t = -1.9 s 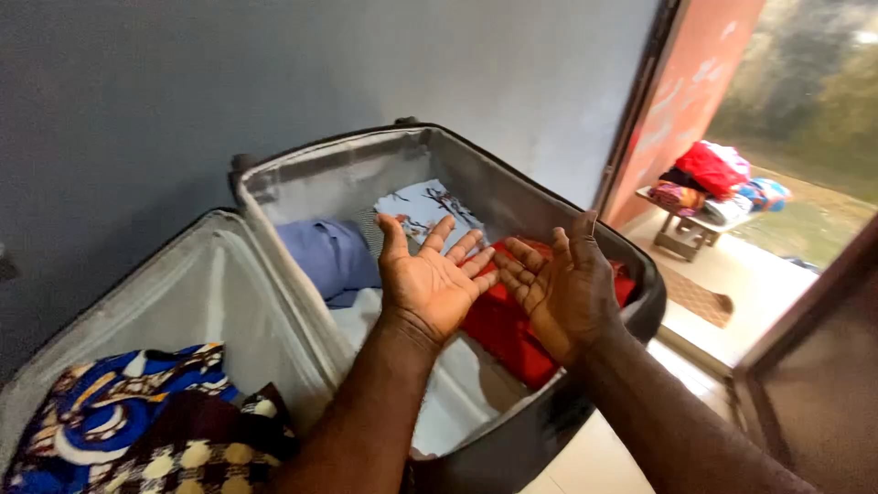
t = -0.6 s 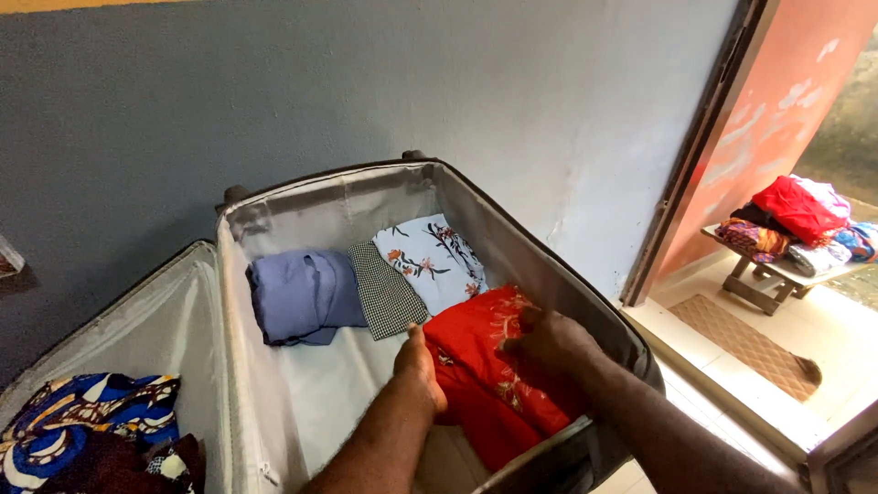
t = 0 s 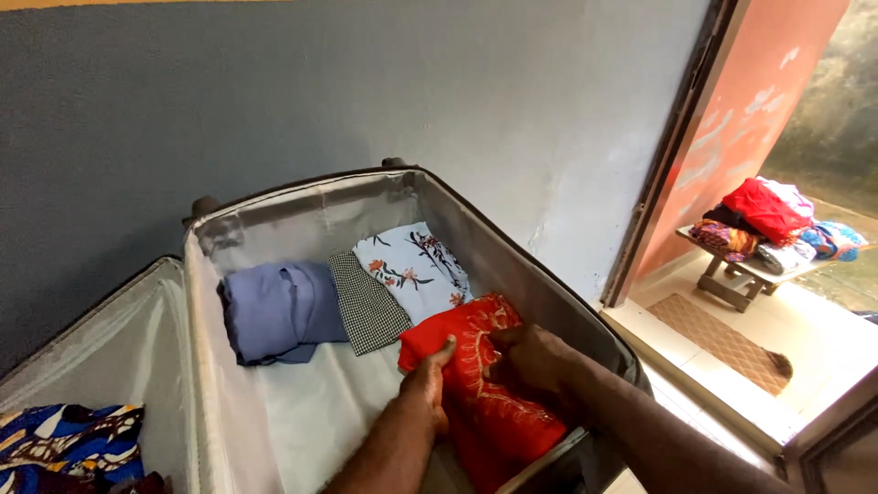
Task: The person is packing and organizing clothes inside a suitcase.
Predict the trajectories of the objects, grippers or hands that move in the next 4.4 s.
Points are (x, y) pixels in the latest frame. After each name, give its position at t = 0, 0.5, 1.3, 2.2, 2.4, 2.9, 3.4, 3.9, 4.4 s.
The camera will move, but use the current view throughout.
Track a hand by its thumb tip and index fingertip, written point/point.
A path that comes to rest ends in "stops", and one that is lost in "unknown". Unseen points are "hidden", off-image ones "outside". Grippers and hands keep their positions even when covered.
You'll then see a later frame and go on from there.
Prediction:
red cloth with gold embroidery: (480, 381) (468, 380) (450, 372) (456, 365) (460, 365) (458, 376) (418, 381) (392, 426) (396, 427)
left hand: (456, 333)/(469, 359) (455, 335)/(471, 365) (413, 323)/(452, 328) (423, 312)/(447, 322) (426, 325)/(451, 329) (429, 316)/(457, 328) (413, 364)/(418, 375) (383, 407)/(410, 401) (383, 406)/(403, 399)
right hand: (488, 369)/(488, 343) (484, 366)/(474, 339) (462, 332)/(451, 352) (484, 320)/(477, 331) (491, 322)/(487, 329) (494, 342)/(477, 347) (464, 343)/(443, 357) (442, 428)/(454, 365) (437, 434)/(456, 363)

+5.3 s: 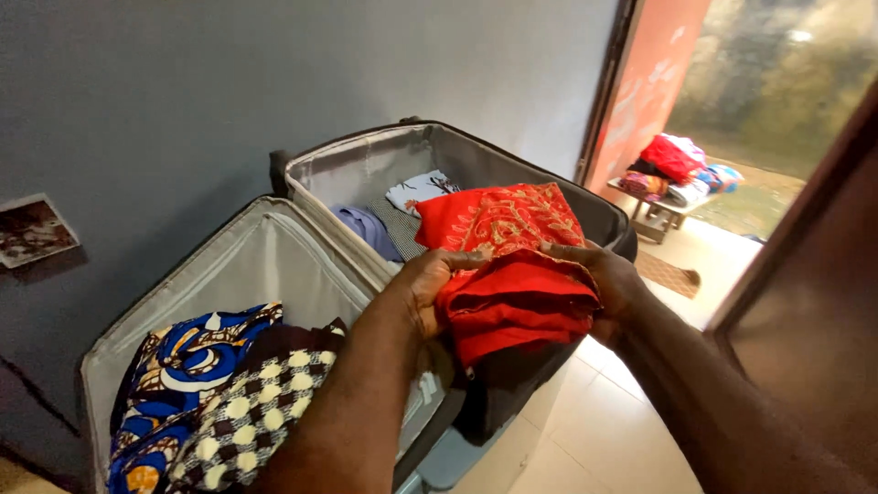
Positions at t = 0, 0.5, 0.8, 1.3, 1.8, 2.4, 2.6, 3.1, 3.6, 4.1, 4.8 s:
red cloth with gold embroidery: (508, 268) (485, 298) (469, 307) (522, 326) (683, 390) (743, 435) (745, 426) (777, 373) (824, 302) (768, 238) (729, 187)
left hand: (486, 251)/(503, 257) (461, 288)/(459, 263) (443, 301)/(464, 296) (495, 325)/(510, 316) (654, 392)/(673, 365) (705, 421)/(730, 419) (716, 421)/(737, 411) (755, 366)/(757, 365) (805, 289)/(809, 289) (761, 227)/(761, 230) (722, 180)/(723, 181)
right hand: (549, 245)/(542, 237) (527, 289)/(529, 260) (512, 298)/(513, 273) (569, 323)/(556, 300) (793, 397)/(725, 359) outside outside outside outside outside/(857, 252) (799, 178)/(767, 195)

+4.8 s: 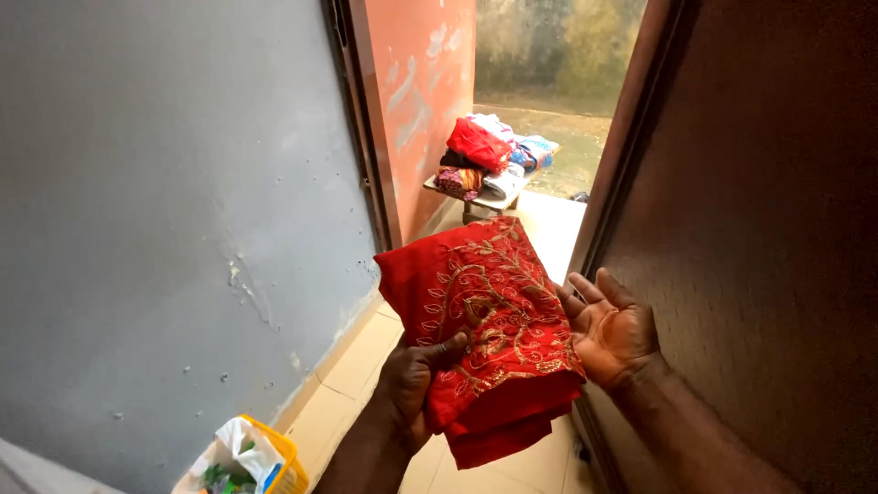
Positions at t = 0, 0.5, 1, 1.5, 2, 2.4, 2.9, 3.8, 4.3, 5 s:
red cloth with gold embroidery: (486, 336) (498, 244) (454, 180) (454, 145) (481, 98) (504, 96) (516, 91) (517, 70) (529, 69) (544, 76)
left hand: (466, 331)/(479, 314) (483, 239)/(487, 231) (441, 169)/(446, 166) (443, 133)/(447, 137) (467, 83)/(475, 93) (491, 91)/(496, 102) (506, 85)/(508, 94) (509, 65)/(506, 75) (520, 69)/(520, 79) (537, 79)/(538, 84)
right hand: (605, 269)/(570, 280) (576, 200)/(555, 217) (505, 158)/(485, 170) (494, 128)/(482, 139) (506, 87)/(498, 88) (528, 75)/(519, 80) (540, 75)/(533, 79) (534, 54)/(526, 62) (542, 51)/(534, 58) (559, 59)/(560, 64)

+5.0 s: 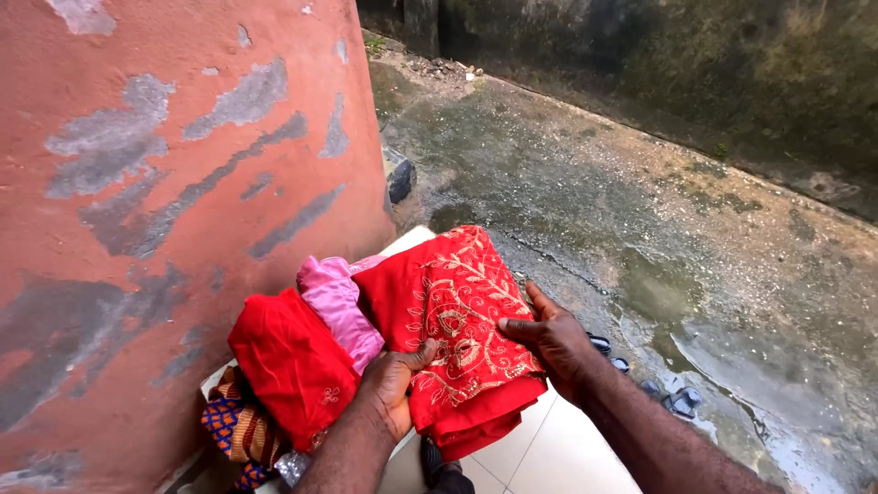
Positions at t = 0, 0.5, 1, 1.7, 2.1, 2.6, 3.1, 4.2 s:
red cloth with gold embroidery: (460, 336) (460, 265) (467, 231) (483, 235) (464, 244) (444, 250) (435, 248) (439, 228)
left hand: (432, 343)/(444, 341) (441, 280)/(452, 281) (451, 245)/(444, 247) (483, 266)/(437, 258) (462, 274)/(432, 262) (455, 283)/(432, 271) (451, 289)/(427, 284) (409, 244)/(450, 207)
right hand: (504, 320)/(529, 288) (505, 248)/(504, 225) (499, 225)/(488, 223) (510, 238)/(496, 228) (490, 249)/(476, 238) (464, 250)/(454, 243) (455, 254)/(446, 249) (507, 150)/(469, 174)

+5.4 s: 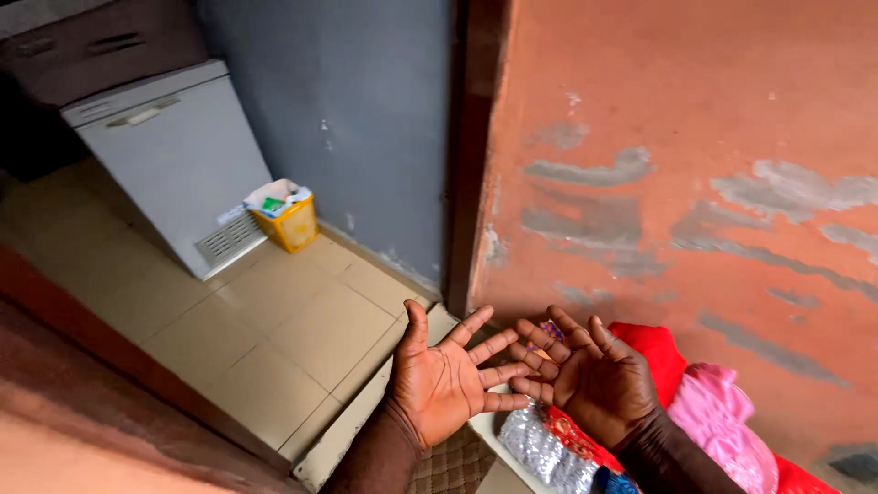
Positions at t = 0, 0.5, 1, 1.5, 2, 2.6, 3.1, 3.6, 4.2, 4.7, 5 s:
left hand: (405, 300)/(493, 309) (299, 245)/(388, 243) (264, 214)/(344, 209) (227, 159)/(299, 161) (106, 117)/(190, 120) (0, 92)/(93, 95) outside/(22, 77) outside outside outside outside
right hand: (595, 316)/(546, 310) (463, 219)/(427, 230) (406, 178)/(380, 197) (345, 131)/(330, 149) (244, 97)/(226, 112) (154, 60)/(130, 77) (97, 39)/(71, 57) outside outside outside outside

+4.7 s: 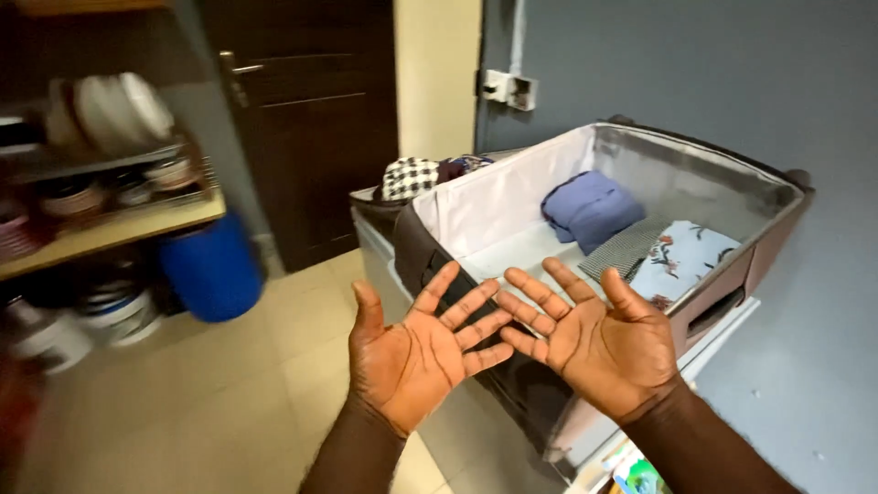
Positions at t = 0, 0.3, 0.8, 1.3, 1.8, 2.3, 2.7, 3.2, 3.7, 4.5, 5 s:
folded blue-purple garment: (591, 210) (591, 210) (591, 210) (591, 210) (591, 210) (591, 210) (591, 210) (505, 194) (489, 190) (467, 232) (463, 234)
left hand: (354, 281)/(462, 263) (345, 214)/(450, 222) (334, 139)/(424, 160) (404, 110)/(472, 139) (479, 149)/(508, 187) (487, 186)/(493, 217) (496, 190)/(500, 214) (502, 197)/(486, 226) (482, 191)/(477, 214) (447, 209)/(457, 223) (451, 197)/(465, 211)
right hand: (610, 261)/(539, 259) (571, 238)/(527, 233) (499, 169)/(492, 179) (526, 146)/(513, 154) (531, 168)/(532, 185) (516, 191)/(517, 209) (519, 205)/(519, 218) (521, 209)/(520, 226) (522, 210)/(525, 225) (491, 227)/(515, 221) (471, 250)/(491, 273)

